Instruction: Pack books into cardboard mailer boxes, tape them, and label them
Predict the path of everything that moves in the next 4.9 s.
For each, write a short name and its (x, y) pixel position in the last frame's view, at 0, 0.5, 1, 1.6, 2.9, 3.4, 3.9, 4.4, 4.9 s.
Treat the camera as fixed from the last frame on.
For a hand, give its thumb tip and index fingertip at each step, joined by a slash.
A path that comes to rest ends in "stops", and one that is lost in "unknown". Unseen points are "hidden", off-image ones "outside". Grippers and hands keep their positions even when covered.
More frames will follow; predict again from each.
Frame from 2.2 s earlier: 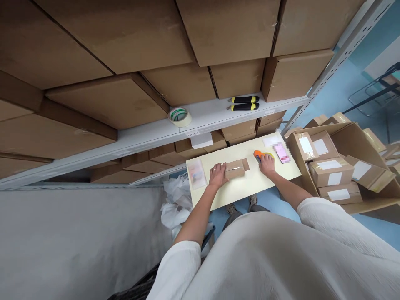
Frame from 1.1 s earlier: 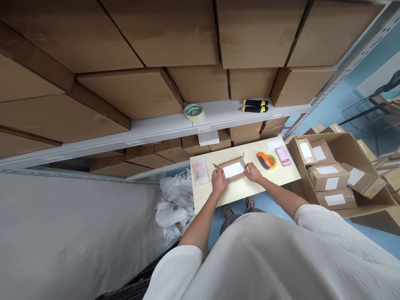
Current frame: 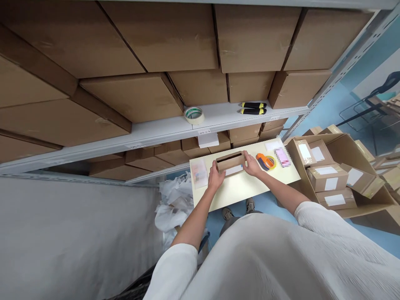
book in translucent wrap: (199, 173) (199, 173) (199, 173) (199, 172) (195, 172) (230, 159) (232, 169) stops
left hand: (224, 171)/(214, 161) (220, 173)/(220, 171) (224, 182)/(222, 172) (202, 176)/(201, 174) (195, 176)/(191, 173) (220, 168)/(222, 164) (221, 167)/(223, 162) (211, 171)/(211, 168) (223, 181)/(221, 168)
right hand: (243, 165)/(243, 151) (246, 166)/(243, 166) (241, 172)/(238, 156) (241, 177)/(236, 159) (241, 177)/(236, 157) (240, 176)/(238, 153) (240, 176)/(238, 153) (248, 163)/(248, 153) (243, 165)/(242, 155)

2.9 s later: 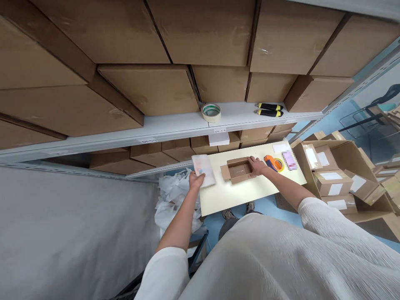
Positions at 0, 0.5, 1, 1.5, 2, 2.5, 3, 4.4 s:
orange and blue tape dispenser: (274, 163) (274, 163) (274, 163) (274, 163) (274, 163) (274, 163) (272, 162) (251, 160)
book in translucent wrap: (203, 170) (241, 159) (243, 169) (242, 169) (242, 169) hidden hidden hidden
left hand: (204, 174)/(199, 171) (231, 168)/(233, 163) (232, 167)/(234, 162) (221, 170)/(221, 167) (233, 181)/(231, 168) (233, 170)/(231, 169) stops
right hand: (250, 178)/(245, 157) (249, 177)/(249, 153) (250, 177)/(249, 154) (258, 164)/(259, 154) (253, 165)/(252, 155) (252, 164)/(251, 164) (270, 167)/(271, 163) (254, 163)/(256, 163)

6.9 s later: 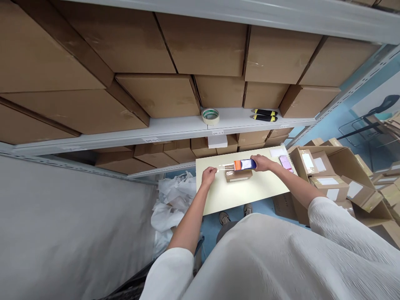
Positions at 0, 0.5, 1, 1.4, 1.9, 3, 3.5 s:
orange and blue tape dispenser: (245, 165) (243, 165) (242, 165) (243, 164) (243, 167) (260, 167) (256, 166)
left hand: (215, 169)/(215, 172) (218, 172)/(219, 175) (225, 172)/(225, 176) (225, 175)/(225, 168) (233, 177)/(229, 164) stops
right hand: (255, 170)/(253, 163) (253, 169)/(250, 163) (252, 168)/(250, 162) (252, 169)/(249, 163) (254, 168)/(249, 164) (269, 170)/(263, 164) (263, 168)/(258, 163)

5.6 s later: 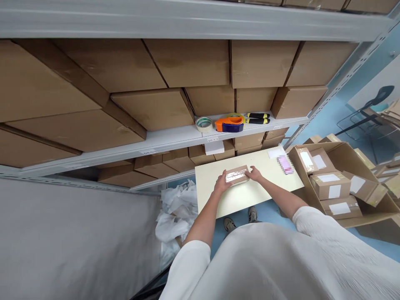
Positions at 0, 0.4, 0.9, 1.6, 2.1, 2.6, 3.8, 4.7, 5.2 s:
left hand: (233, 183)/(225, 170) (224, 178)/(223, 173) (223, 181)/(218, 172) (257, 165)/(259, 161) (263, 164)/(264, 161) (262, 166)/(264, 163) unknown
right hand: (246, 171)/(249, 167) (244, 173)/(245, 168) (250, 177)/(247, 174) (281, 162)/(278, 162) (277, 152)/(275, 152) (272, 154)/(273, 152) (279, 150)/(278, 150) (280, 150)/(279, 150) (283, 148)/(281, 149)

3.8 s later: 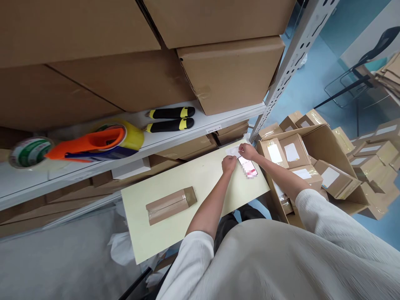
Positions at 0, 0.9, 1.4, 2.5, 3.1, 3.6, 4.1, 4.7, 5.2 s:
white shipping label: (234, 152) (234, 152) (235, 153) (221, 158) (215, 160) (205, 171) (167, 209) (160, 216) (165, 212)
right hand: (240, 151)/(240, 151) (242, 152)/(241, 151) (245, 148)/(244, 149) (253, 147)/(252, 143) (254, 146)/(251, 143) (220, 174)/(218, 165) (185, 199)/(183, 198) (177, 207)/(174, 199) (182, 205)/(181, 196)

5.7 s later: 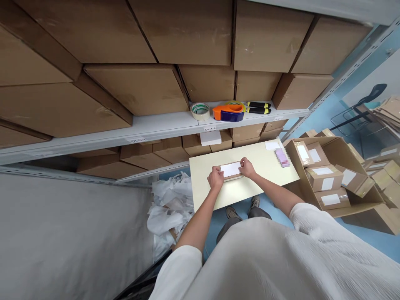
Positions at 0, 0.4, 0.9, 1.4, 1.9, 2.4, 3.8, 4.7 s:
small cardboard mailer box: (231, 172) (231, 172) (231, 172) (231, 171) (235, 167) (266, 164) (319, 180) (328, 194)
white shipping label: (231, 169) (231, 170) (230, 169) (231, 170) (235, 165) (267, 163) (322, 178) (330, 198)
left hand: (222, 172)/(219, 171) (221, 173)/(222, 171) (231, 179)/(229, 167) (224, 181)/(218, 168) (227, 176)/(224, 162) (256, 171)/(256, 158) (319, 185)/(325, 178) (270, 180)/(270, 171)
right hand: (242, 169)/(241, 164) (242, 168)/(240, 165) (231, 179)/(230, 167) (238, 176)/(241, 163) (245, 174)/(245, 161) (274, 172)/(275, 162) (338, 202)/(338, 199) (285, 178)/(281, 174)

